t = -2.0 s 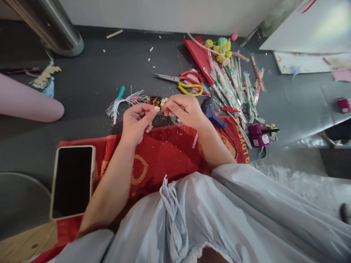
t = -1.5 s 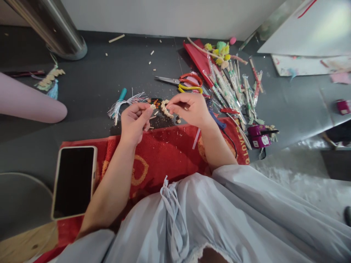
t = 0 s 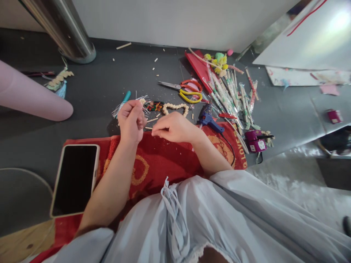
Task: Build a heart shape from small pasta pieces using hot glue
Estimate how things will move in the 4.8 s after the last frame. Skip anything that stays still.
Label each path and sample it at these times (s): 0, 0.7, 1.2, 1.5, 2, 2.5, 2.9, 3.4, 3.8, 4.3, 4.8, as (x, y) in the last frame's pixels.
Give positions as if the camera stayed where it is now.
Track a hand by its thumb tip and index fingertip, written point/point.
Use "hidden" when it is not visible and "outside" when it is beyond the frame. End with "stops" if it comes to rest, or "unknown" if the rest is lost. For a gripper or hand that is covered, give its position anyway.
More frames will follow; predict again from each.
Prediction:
small flower-shaped pasta piece: (143, 102) (141, 100) (153, 107) (143, 102) (143, 102) (173, 123) (175, 125) (178, 126) (188, 125) (185, 127) (182, 129)
left hand: (144, 100)/(139, 107) (142, 99)/(137, 106) (155, 106)/(149, 110) (143, 99)/(138, 107) (145, 102)/(139, 107) (177, 127)/(168, 124) (181, 128)/(170, 126) (183, 129)/(172, 128) (178, 132)/(174, 136) (175, 132)/(173, 136) (174, 132)/(173, 135)
right hand: (153, 132)/(154, 139) (158, 125)/(166, 131) (150, 112)/(154, 120) (176, 93)/(173, 102) (186, 123)/(182, 127) (180, 126)/(177, 124) (174, 128)/(173, 123) (177, 128)/(175, 127) (187, 126)/(187, 127) (188, 127)/(184, 130) (184, 129)/(180, 130)

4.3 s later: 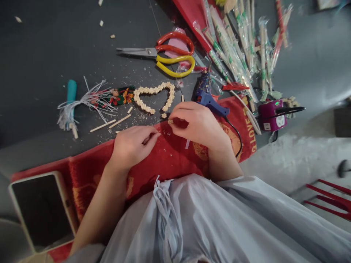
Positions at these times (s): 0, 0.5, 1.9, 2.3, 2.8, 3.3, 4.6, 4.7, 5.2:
left hand: (156, 133)/(157, 137) (156, 132)/(157, 133) (154, 117)/(155, 122) (145, 114)/(148, 115) (144, 117)/(147, 119) (147, 119)/(150, 119) (148, 114)/(151, 112) stops

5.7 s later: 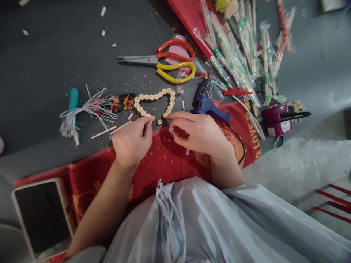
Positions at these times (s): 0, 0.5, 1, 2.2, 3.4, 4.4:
left hand: (148, 121)/(151, 119) (142, 126)/(153, 119) (142, 126)/(153, 119) (136, 121)/(136, 105) (152, 117)/(145, 93) (160, 121)/(161, 110)

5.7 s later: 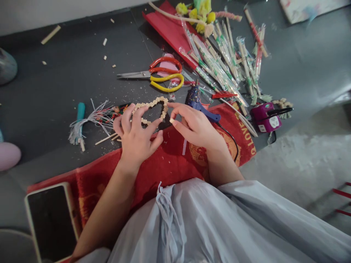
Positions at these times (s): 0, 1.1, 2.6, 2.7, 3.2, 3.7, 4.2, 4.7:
small flower-shaped pasta piece: (172, 121) (171, 130) (156, 126) (162, 125) (166, 130) stops
left hand: (158, 130)/(162, 122) (157, 131)/(161, 124) (142, 130)/(150, 122) (141, 131)/(150, 124) (146, 129)/(147, 115) (156, 125)/(150, 109) (154, 126)/(147, 106) (153, 125)/(139, 105)
right hand: (171, 122)/(171, 123) (172, 131)/(173, 132) (161, 127)/(159, 127) (165, 126)/(162, 126) (169, 130)/(167, 131) stops

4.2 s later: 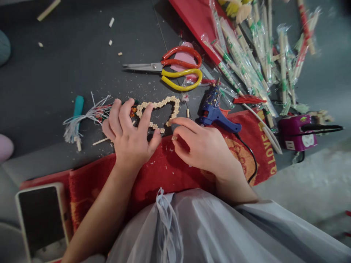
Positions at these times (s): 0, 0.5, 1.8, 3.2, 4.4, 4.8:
small flower-shaped pasta piece: (175, 137) (175, 137) (175, 138) (174, 136) (172, 123) (180, 116)
left hand: (160, 130)/(154, 106) (158, 129)/(145, 103) (147, 134)/(148, 121) (157, 141)/(168, 128) (154, 141)/(168, 130) (154, 141)/(170, 129)
right hand: (177, 138)/(174, 139) (178, 138)/(175, 139) (178, 139)/(175, 140) (175, 137)/(174, 138) (170, 123)/(167, 127) (179, 116)/(173, 118)

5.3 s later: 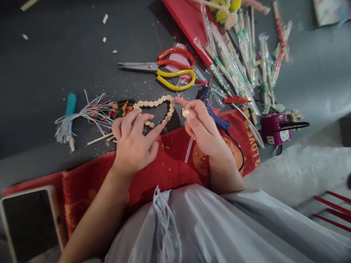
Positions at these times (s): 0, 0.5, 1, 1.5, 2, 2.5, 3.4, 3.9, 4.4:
small flower-shaped pasta piece: (179, 117) (182, 119) (185, 122) (185, 125) (168, 127) (157, 127) stops
left hand: (150, 139)/(166, 126) (150, 139)/(166, 127) (149, 140)/(165, 127) (150, 138)/(165, 126) (146, 130)/(153, 118) stops

